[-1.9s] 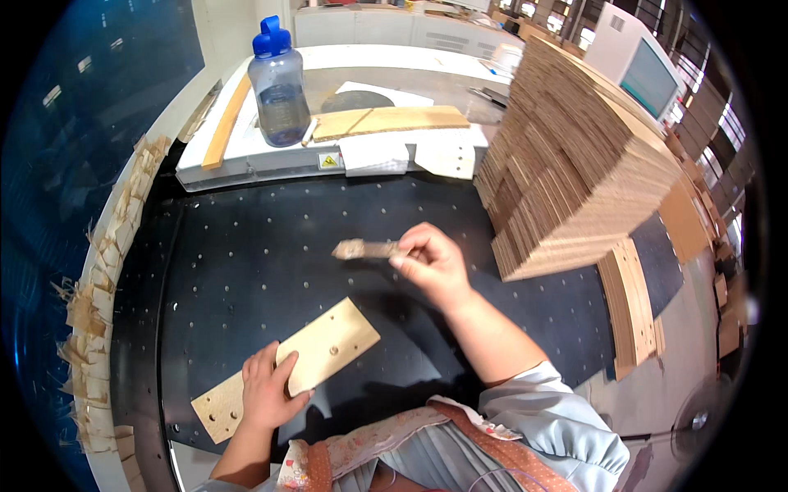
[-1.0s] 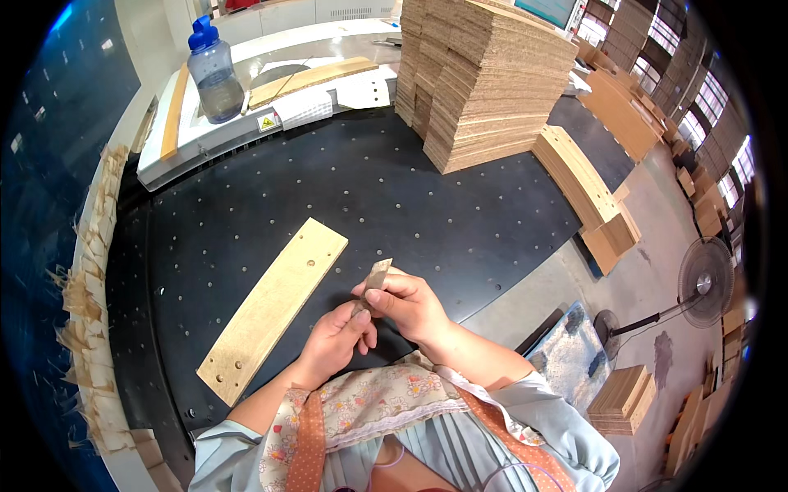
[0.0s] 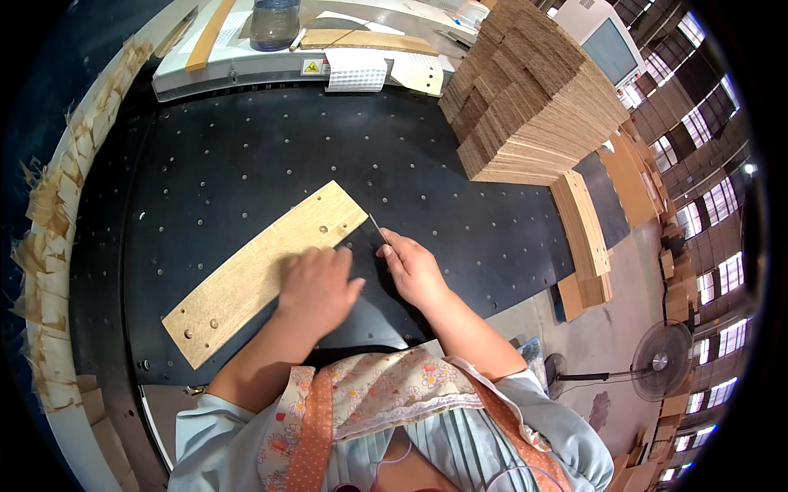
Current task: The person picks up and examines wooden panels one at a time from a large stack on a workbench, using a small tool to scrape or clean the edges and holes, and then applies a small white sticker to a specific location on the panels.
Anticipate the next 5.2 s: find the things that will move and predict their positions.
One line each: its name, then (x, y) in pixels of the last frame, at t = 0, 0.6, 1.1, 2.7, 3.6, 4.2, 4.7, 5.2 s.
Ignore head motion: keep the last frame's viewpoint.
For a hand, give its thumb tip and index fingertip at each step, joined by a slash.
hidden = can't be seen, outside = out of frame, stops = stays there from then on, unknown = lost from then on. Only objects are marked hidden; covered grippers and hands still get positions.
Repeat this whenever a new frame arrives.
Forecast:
wooden panel with drilled holes: (262, 269) (263, 269) hidden (266, 266) (265, 267) (265, 268) (263, 270) (285, 274)
small metal scraper blade: (383, 237) (376, 227) (363, 236) (378, 229) (375, 229) (367, 239) (383, 228) (391, 225)
left hand: (354, 290)/(343, 259) (339, 290)/(325, 242) unknown
right hand: (385, 248)/(381, 232) (390, 240)/(378, 220) (379, 246)/(368, 229) (389, 242)/(378, 228) (387, 248)/(375, 232) (382, 248)/(371, 236) (390, 235)/(383, 226) (391, 230)/(396, 233)

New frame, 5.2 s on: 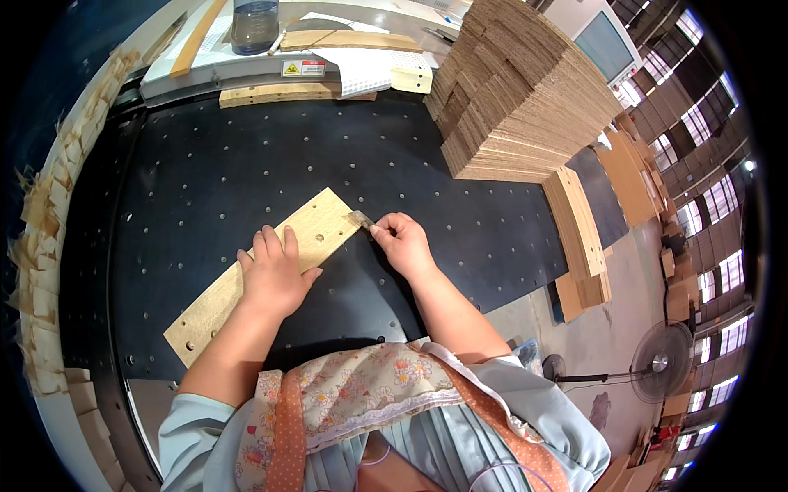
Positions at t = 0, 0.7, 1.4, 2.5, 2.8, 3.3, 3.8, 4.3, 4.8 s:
small metal scraper blade: (371, 225) (364, 226) (376, 230) (363, 244) (371, 235) (373, 219) (370, 224) (364, 244) (383, 242)
left hand: (312, 274)/(284, 231) (310, 273)/(302, 225) unknown
right hand: (371, 230)/(377, 233) (367, 230)/(375, 232) (378, 234)/(382, 237) (375, 243)/(381, 241) (377, 238)/(383, 237) (379, 225)/(379, 221) (380, 237)/(370, 228) (382, 246)/(371, 239) (379, 230)/(382, 236)

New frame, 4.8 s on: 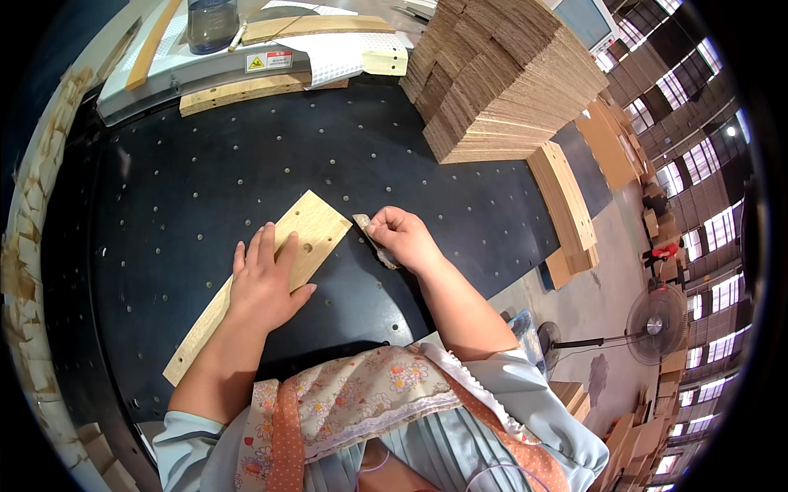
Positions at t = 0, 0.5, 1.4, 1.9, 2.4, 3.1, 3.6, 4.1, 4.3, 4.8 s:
wooden panel with drilled holes: (257, 283) (259, 283) (249, 277) (237, 277) (236, 277) (237, 274) (235, 277) (238, 277) (236, 276) (229, 283)
small metal scraper blade: (374, 240) (359, 239) (402, 241) (361, 295) (364, 300) (357, 289) (381, 279) (381, 250) (375, 229) (357, 225)
left hand: (307, 288)/(292, 236) (304, 289)/(290, 237) (282, 303)/(300, 252) (299, 281)/(296, 248) (300, 282)/(298, 249) (301, 280)/(299, 248) (306, 288)/(298, 248) (306, 305)/(299, 248) (312, 290)/(295, 235) (312, 291)/(294, 237)
right hand: (368, 227)/(372, 233) (359, 238)/(364, 238) (390, 248)/(387, 238) (386, 293)/(357, 292) (392, 294)/(370, 294) (387, 286)/(368, 286) (392, 278)/(384, 276) (384, 251)/(378, 254) (385, 231)/(384, 223) (249, 72)/(245, 56)

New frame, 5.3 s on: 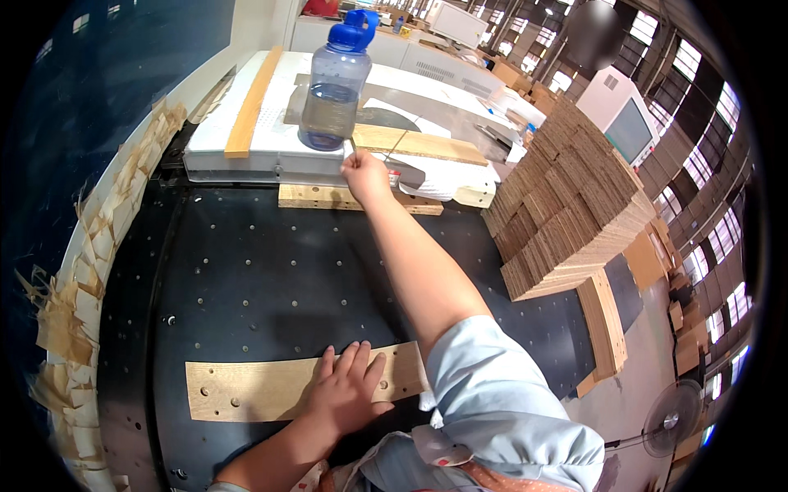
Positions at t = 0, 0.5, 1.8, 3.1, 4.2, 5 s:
white touch-up crayon: (352, 146) (458, 358) (436, 381) (431, 381) (452, 367) (375, 156)
right hand: (341, 173)/(345, 170) (449, 365)/(450, 352) (431, 385)/(434, 376) (430, 382)/(434, 372) (452, 367)/(455, 357) (381, 167)/(388, 158)

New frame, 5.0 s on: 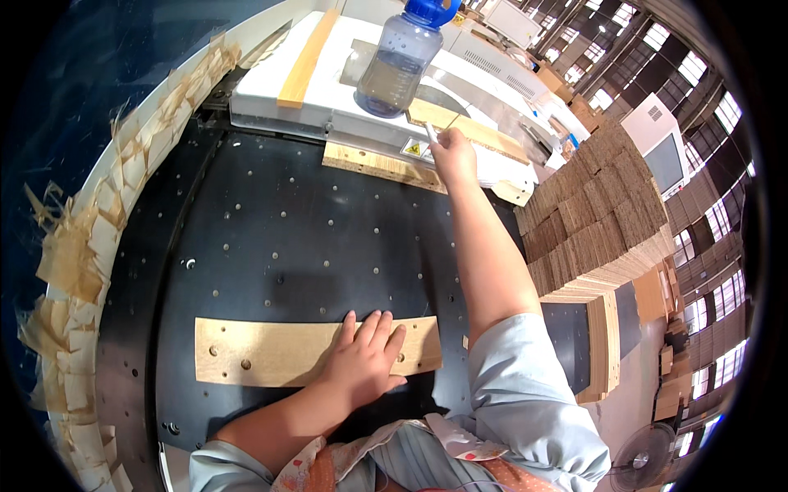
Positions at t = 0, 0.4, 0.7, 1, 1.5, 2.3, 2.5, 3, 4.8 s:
wooden panel with drilled holes: (318, 354) (318, 355) (319, 355) (324, 349) (325, 343) (324, 342) (317, 344) (336, 425) (336, 425)
white touch-up crayon: (432, 133) (408, 117) stops
plain wooden panel: hidden hidden hidden (657, 209) (657, 209) (662, 222) (663, 231) (723, 212) (403, 393)
plain wooden panel: hidden hidden hidden (655, 215) (655, 215) (658, 228) (659, 238) (714, 228) (487, 354)
left hand: (405, 377)/(402, 327) (402, 381)/(400, 331) (400, 378)/(397, 328) (384, 369)/(383, 321) (374, 354)/(369, 308) (368, 350)/(364, 310) (361, 346)/(358, 310) (472, 324)/(492, 271) (378, 442)/(407, 327)
right hand: (433, 145)/(441, 138) (410, 120)/(415, 115) (433, 157)/(432, 148) (514, 226)/(512, 213) (635, 203)/(655, 198) (647, 228)/(650, 218) (653, 246)/(660, 241) (704, 279)/(727, 256) (542, 330)/(445, 298)

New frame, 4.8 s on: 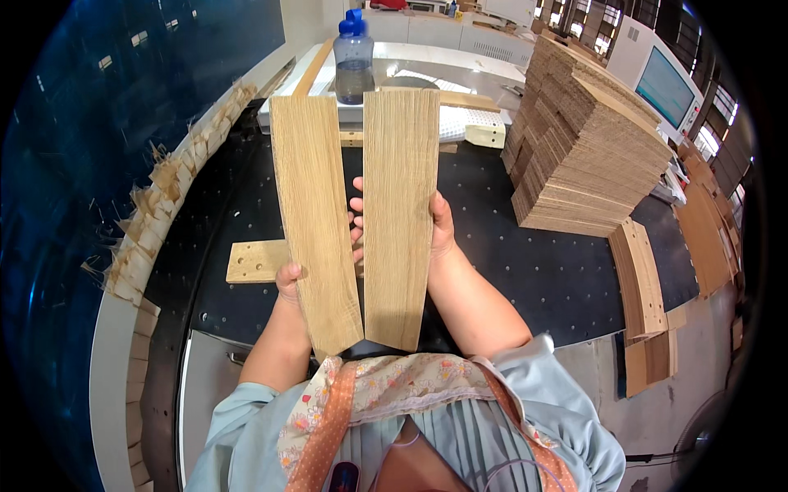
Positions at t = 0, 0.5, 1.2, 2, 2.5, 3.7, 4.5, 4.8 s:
plain wooden panel: (316, 228) (319, 211) (331, 209) (342, 219) (357, 241) (282, 158) (249, 180) (253, 175)
plain wooden panel: (399, 219) (400, 208) (400, 215) (381, 226) (374, 195) (317, 117) (264, 161) (267, 160)
stacked pair of drilled wooden panels: (353, 139) (353, 139) (353, 139) (353, 139) (353, 139) (353, 139) (353, 139) (382, 139)
left hand: (301, 267)/(344, 209) (306, 259)/(341, 195) (328, 254)/(347, 197) (364, 203)/(391, 204) (370, 219)/(400, 224) (277, 196)/(299, 158) (239, 210)/(249, 173) (243, 215)/(252, 178)
right hand: (445, 194)/(363, 183) (451, 173)/(362, 168) (438, 190)/(372, 169) (410, 175)/(397, 174) (380, 196)/(391, 182) (363, 255)/(351, 219) (453, 161)/(466, 151) (438, 182)/(442, 165)

